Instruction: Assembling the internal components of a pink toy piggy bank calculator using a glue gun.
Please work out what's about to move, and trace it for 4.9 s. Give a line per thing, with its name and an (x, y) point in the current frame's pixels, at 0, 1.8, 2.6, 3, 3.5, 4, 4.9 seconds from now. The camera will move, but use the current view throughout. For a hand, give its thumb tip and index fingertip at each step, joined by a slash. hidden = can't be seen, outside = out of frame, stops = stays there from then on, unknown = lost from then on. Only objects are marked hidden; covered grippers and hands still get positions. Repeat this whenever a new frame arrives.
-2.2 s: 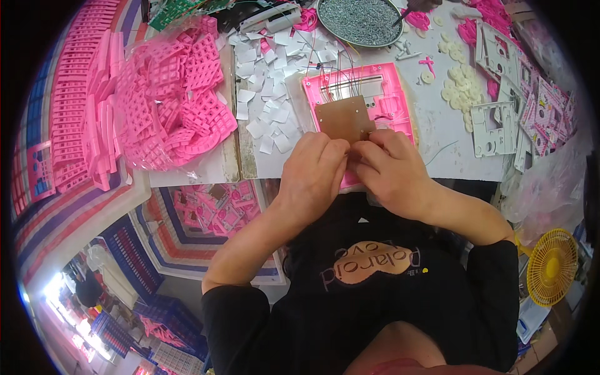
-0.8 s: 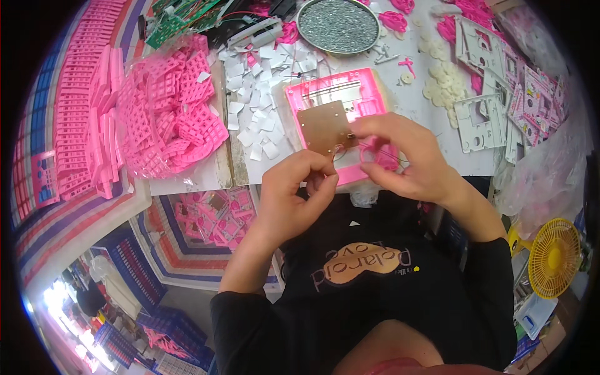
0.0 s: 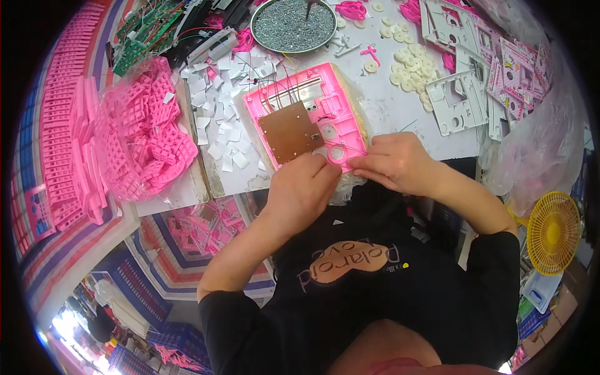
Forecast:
left hand: (335, 180)/(336, 172) (325, 169)/(330, 157) (292, 98)/(289, 92) (291, 101)/(289, 94) (313, 113)/(312, 109) (310, 103)/(305, 98) (311, 102)/(308, 98)
right hand: (361, 176)/(358, 165) (296, 91)/(313, 85) (321, 93)/(316, 80) (328, 104)/(324, 98) (338, 137)/(338, 130) (336, 133)/(333, 125) (342, 128)/(332, 121)

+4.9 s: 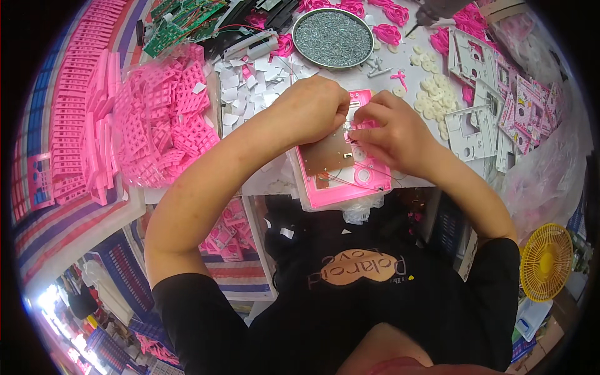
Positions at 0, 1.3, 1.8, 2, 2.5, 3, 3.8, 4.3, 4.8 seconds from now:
black and gray roller mechanism: hidden hidden hidden hidden hidden outside (333, 139) (335, 147) (332, 151)
left hand: (339, 117)/(336, 113) (319, 112)/(314, 108) (324, 124)/(324, 120) (324, 127)/(326, 123) (309, 125)/(308, 120) (322, 125)/(322, 123) (304, 129)/(305, 123) (316, 144)/(325, 135) (319, 145)/(326, 135)
right hand: (365, 146)/(357, 138) (353, 117)/(346, 98) (349, 137)/(340, 114) (351, 141)/(340, 119) (403, 39)/(398, 22) outside (352, 156)/(339, 120) (353, 159)/(336, 132) (354, 161)/(341, 141)

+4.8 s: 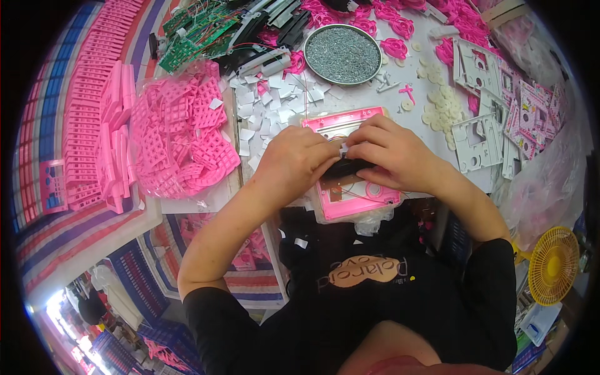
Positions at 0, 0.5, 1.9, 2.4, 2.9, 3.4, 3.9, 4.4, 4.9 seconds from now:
black and gray roller mechanism: (345, 165) (342, 163) (374, 155) (359, 155) (349, 154) (336, 161) (327, 156) (324, 160) (338, 156)
gray electric screwdriver: (460, 19) (460, 19) (496, 62) (509, 163) (497, 155) (467, 147) (464, 196) (455, 199) (489, 75)
left hand: (332, 160)/(339, 150) (340, 153)/(337, 147) (360, 139)/(355, 130) (359, 176)/(358, 167) (361, 173)/(351, 156) (348, 180)/(335, 157) (353, 184)/(338, 160) (352, 183)/(339, 162) (349, 185)/(337, 166)
right hand: (365, 175)/(353, 155) (369, 176)/(359, 158) (441, 82)/(422, 21) (434, 210)/(441, 136) (408, 177)/(414, 117) (364, 164)/(374, 117) (365, 193)/(373, 159) (345, 191)/(355, 160) (379, 194)/(352, 108)

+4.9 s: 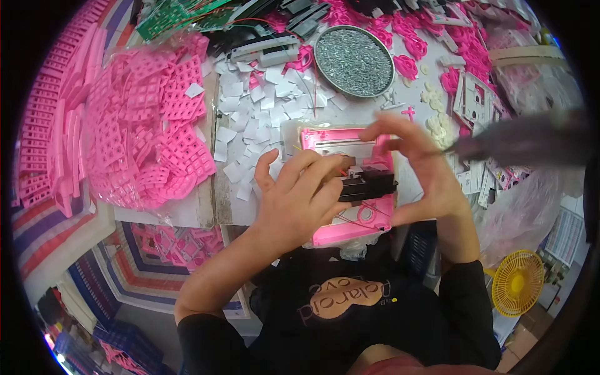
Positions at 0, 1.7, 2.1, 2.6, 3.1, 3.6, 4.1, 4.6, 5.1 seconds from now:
pink plastic toy panel: (350, 186) (350, 186) (350, 186) (350, 186) (350, 186) (347, 186) (194, 293) hidden hidden
brown circuit board with wires: (340, 179) (340, 179) (340, 179) (340, 179) (340, 179) (337, 198) hidden hidden hidden
black and gray roller mechanism: (359, 187) (391, 151) (391, 151) (391, 151) (377, 147) (380, 155) hidden hidden hidden
gray electric screwdriver: (525, 140) (525, 140) (542, 89) (567, 210) (532, 135) (568, 100) stops
dark pink plastic knob: hidden hidden hidden hidden hidden hidden (456, 61) (359, 185) (361, 190)
left hand: (340, 208)/(333, 186) (352, 68)/(346, 59) (373, 80)/(365, 75) (378, 171)/(377, 166) (352, 157)/(356, 137) (343, 161)/(353, 135) (189, 290)/(173, 269) (350, 234)/(359, 198) unknown
right hand: (384, 227)/(373, 129) (449, 109)/(440, 63) (477, 66)/(462, 25) (494, 199)/(495, 142) (398, 107)/(407, 90) (415, 59)/(392, 28) (453, 57)/(456, 54) (361, 181)/(364, 174) (368, 176)/(371, 172)

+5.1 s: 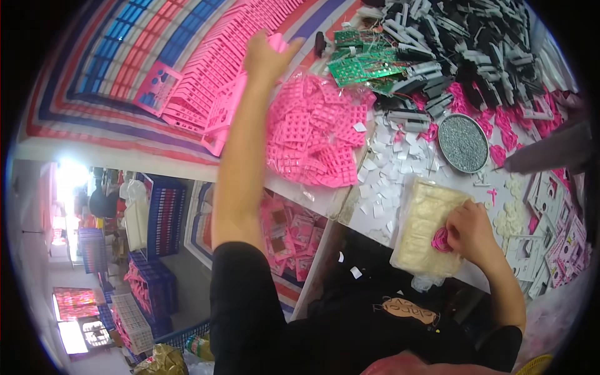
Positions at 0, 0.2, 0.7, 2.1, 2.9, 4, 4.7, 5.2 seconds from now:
pink plastic toy panel: (274, 47) (257, 66) (226, 23) (414, 191) (418, 199) (411, 210) (412, 196) (429, 183)
printed cartoon faceplate: hidden hidden (530, 260) (420, 200) (409, 204) (401, 217) (410, 206) (420, 190)
left hand: (301, 43)/(262, 28) (261, 61)/(226, 59) (215, 55)/(253, 34) (389, 216)/(396, 216) (411, 222)/(373, 161) (404, 230)/(376, 172) (373, 157)/(388, 156) (370, 160)/(392, 170)
right hand: (451, 232)/(454, 229) (446, 235)/(447, 230) (451, 237)/(456, 223) (427, 253)/(448, 225) (426, 232)/(450, 194) (418, 246)/(439, 201) (433, 250)/(431, 218) (447, 242)/(452, 209)

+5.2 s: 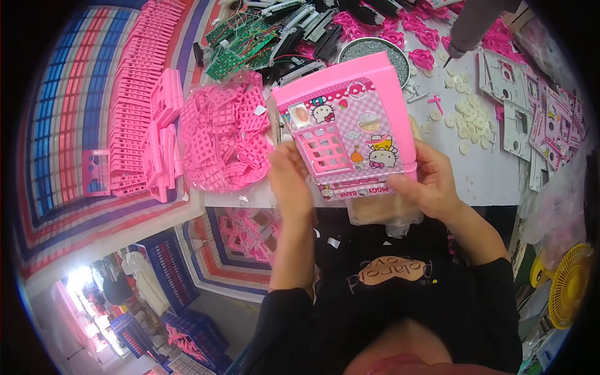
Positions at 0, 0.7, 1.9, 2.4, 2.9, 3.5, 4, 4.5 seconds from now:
pink plastic toy panel: (347, 128) (382, 155) (381, 165) stops
small white plastic disc: hidden hidden hidden (390, 158) hidden hidden hidden (398, 176)
left hand: (268, 143)/(301, 137) (330, 163)/(333, 146) (378, 203)/(392, 177) (394, 171)/(394, 165) (380, 190)/(388, 173) (381, 190)/(387, 174) (380, 117)/(377, 105) (386, 71)/(374, 72)
right hand: (390, 184)/(381, 145) (422, 151)/(409, 125) (452, 122)/(453, 114) (399, 161)/(399, 149) (402, 170)/(405, 163) (402, 169)/(404, 157) (402, 171)/(407, 162) unknown

